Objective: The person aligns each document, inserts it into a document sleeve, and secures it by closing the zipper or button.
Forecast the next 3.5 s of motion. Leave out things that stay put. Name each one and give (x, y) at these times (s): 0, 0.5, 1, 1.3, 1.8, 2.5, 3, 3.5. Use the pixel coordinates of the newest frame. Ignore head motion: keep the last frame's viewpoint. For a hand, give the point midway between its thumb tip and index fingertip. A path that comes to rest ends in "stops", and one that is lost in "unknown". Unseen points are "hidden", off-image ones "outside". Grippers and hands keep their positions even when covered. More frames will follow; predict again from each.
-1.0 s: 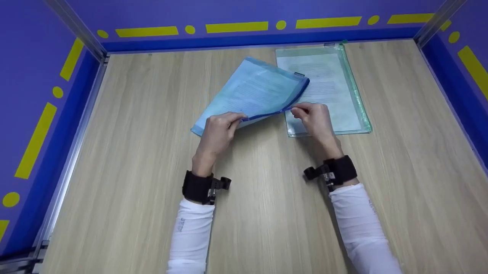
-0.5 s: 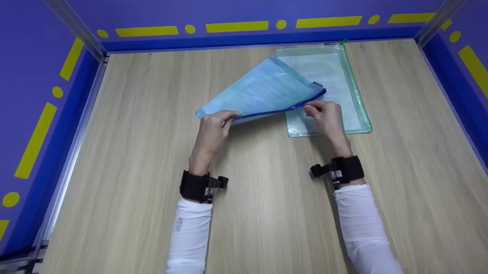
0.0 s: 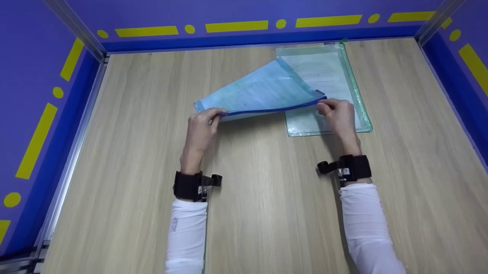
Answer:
blue zippered document sleeve: (263, 91) (263, 91) (259, 91) (258, 92) (256, 91) (263, 93) (267, 95) (283, 94)
left hand: (227, 117) (223, 116) (213, 115) (212, 114) (219, 113) (242, 122) (267, 138) (259, 127)
right hand: (320, 107) (328, 105) (338, 104) (339, 103) (325, 102) (302, 108) (288, 115) (300, 110)

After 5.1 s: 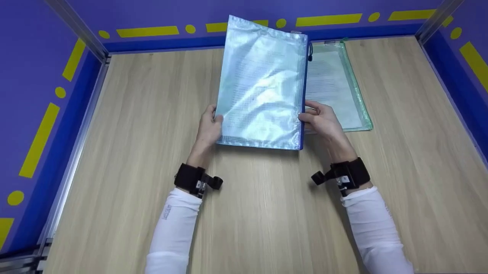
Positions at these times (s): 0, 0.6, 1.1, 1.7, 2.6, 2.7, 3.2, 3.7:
blue zippered document sleeve: (262, 88) (253, 96) (243, 101) (243, 103) (237, 100) (235, 99) (228, 96) (221, 93)
left hand: (223, 113) (217, 120) (210, 123) (217, 124) (238, 141) (237, 140) (229, 136) (223, 131)
right hand: (302, 111) (292, 113) (284, 113) (280, 123) (266, 140) (264, 139) (257, 135) (249, 131)

